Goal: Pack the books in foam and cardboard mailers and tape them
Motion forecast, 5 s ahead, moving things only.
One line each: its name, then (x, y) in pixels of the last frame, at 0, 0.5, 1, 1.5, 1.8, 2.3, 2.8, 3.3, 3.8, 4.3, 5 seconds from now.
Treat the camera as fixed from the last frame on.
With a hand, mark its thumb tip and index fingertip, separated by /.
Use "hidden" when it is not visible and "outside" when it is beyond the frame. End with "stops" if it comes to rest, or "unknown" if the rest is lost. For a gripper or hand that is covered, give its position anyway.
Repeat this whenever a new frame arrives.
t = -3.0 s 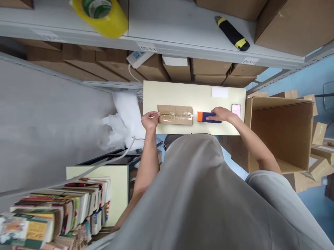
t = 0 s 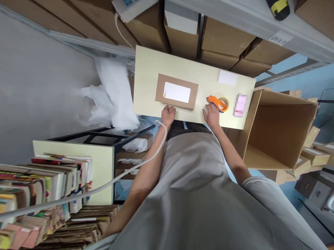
small cardboard mailer box: (177, 92) (175, 85) (174, 82) (174, 82) (174, 82) (174, 82) (174, 82) (174, 82) (174, 82) (170, 81) (169, 76)
orange and blue tape dispenser: (218, 104) (217, 102) (200, 127) (195, 140) (197, 141) (199, 146) (206, 142) (206, 118) (204, 113) (204, 114) (214, 109)
left hand: (175, 109)/(171, 102) (185, 107)/(179, 101) (198, 133)/(197, 130) (188, 136)/(185, 127) (188, 136)/(188, 131) (191, 144)/(189, 142) (185, 139)/(185, 139) (179, 111)/(178, 112) (179, 102)/(177, 103) (178, 101)/(176, 101) (184, 90)/(177, 90)
right hand: (203, 109)/(204, 105) (213, 104)/(216, 101) (198, 128)/(197, 125) (194, 144)/(195, 137) (196, 146)/(198, 140) (200, 151)/(201, 145) (207, 150)/(209, 143) (207, 124)/(208, 123) (204, 119)/(205, 118) (203, 120)/(205, 120) (216, 114)/(215, 116)

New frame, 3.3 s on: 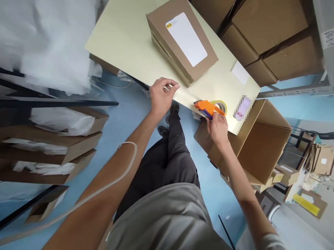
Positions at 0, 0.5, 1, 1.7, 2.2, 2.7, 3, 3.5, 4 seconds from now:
small cardboard mailer box: (182, 42) (182, 42) (179, 40) (183, 29) (184, 28) (173, 48) (174, 45) (183, 40) (175, 41)
orange and blue tape dispenser: (210, 109) (208, 101) (207, 103) (222, 99) (226, 62) (187, 68) (191, 79) (219, 84) (219, 86)
left hand: (178, 85)/(177, 86) (182, 73)/(178, 75) (183, 69)/(177, 71) (199, 56)/(184, 58) (195, 57)/(183, 57) (155, 6)/(155, 15) (161, 3)/(159, 14) (166, 4)/(163, 15) (220, 41)/(211, 33)
right hand: (208, 117)/(209, 116) (205, 110)/(206, 109) (203, 112)/(204, 112) (219, 109)/(217, 112) (219, 75)/(216, 74) (178, 87)/(172, 87) (184, 97)/(178, 95) (210, 98)/(209, 96) (209, 99)/(204, 94)

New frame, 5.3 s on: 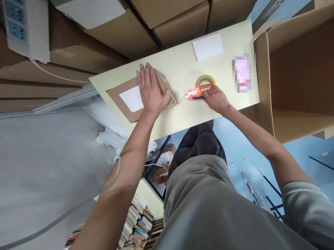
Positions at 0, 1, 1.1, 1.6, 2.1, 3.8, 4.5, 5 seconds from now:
small cardboard mailer box: (137, 96) (139, 88) (138, 89) (141, 88) (139, 87) (146, 95) (166, 107) (167, 106)
orange and blue tape dispenser: (201, 89) (185, 103) (185, 103) (202, 75) (189, 77) (200, 78) stops
left hand: (173, 89)/(155, 66) (176, 107)/(174, 89) (176, 107)/(174, 90) (177, 108)/(176, 91) (179, 107)/(177, 92) (107, 64)/(112, 65) (158, 108)/(155, 118) (159, 107)/(157, 114)
right hand: (204, 97)/(201, 93) (191, 106)/(185, 106) (193, 106)/(186, 106) (201, 83)/(203, 77) (182, 81)/(184, 76) (178, 86)/(171, 94) (176, 101)/(188, 87) (179, 99)/(185, 93)

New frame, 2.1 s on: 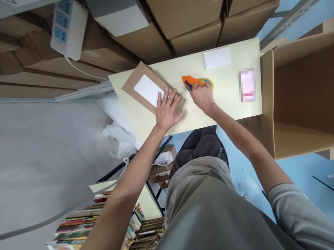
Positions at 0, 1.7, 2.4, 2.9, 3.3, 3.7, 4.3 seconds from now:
small cardboard mailer box: (150, 89) (158, 97) (177, 108) (178, 106) (176, 106) (171, 105) (170, 103)
orange and blue tape dispenser: (196, 84) (206, 85) stops
left hand: (184, 110)/(183, 96) (126, 67)/(130, 68) (164, 109)/(161, 118) (165, 109)/(163, 114) (153, 108)/(159, 110) (145, 115)/(147, 108) (150, 121)/(147, 110)
right hand: (189, 87)/(192, 82) (185, 92)/(178, 98) (182, 105)/(194, 93) (185, 103)/(191, 98) (192, 101)/(198, 111) (188, 103)/(192, 111) (204, 101)/(201, 92)

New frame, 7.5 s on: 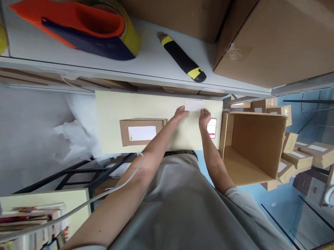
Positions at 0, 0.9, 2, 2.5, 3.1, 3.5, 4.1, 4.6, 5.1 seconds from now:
white shipping label: (195, 105) (196, 107) (180, 106) (177, 106) (170, 112) (151, 136) (127, 148) (77, 175) (81, 174)
left hand: (189, 111)/(187, 109) (191, 110)/(194, 112) unknown
right hand: (202, 109)/(202, 110) (193, 103)/(195, 105) (184, 111)/(184, 102) (187, 112)/(185, 100) (188, 112)/(187, 100) (167, 126)/(169, 130) (138, 153)/(150, 152) (83, 178)/(96, 165) (86, 177)/(106, 167)

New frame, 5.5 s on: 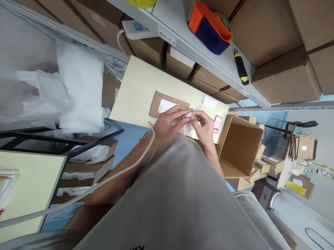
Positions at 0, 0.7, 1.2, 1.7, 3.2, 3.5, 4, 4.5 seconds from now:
white shipping label: (189, 117) (158, 105) (104, 97) (86, 89) (186, 123) (182, 124) (178, 118) (171, 120)
label backing paper: hidden (167, 113) (161, 79) hidden hidden hidden hidden hidden
left hand: (190, 118)/(193, 111) (147, 101)/(146, 104) (87, 92)/(94, 105) (79, 98)/(86, 102) (174, 125)/(173, 124) (171, 124)/(171, 125) (167, 120)/(165, 116) (164, 113)/(161, 114)
right hand: (187, 114)/(187, 116) (171, 111)/(175, 115) (156, 83)/(164, 91) unknown

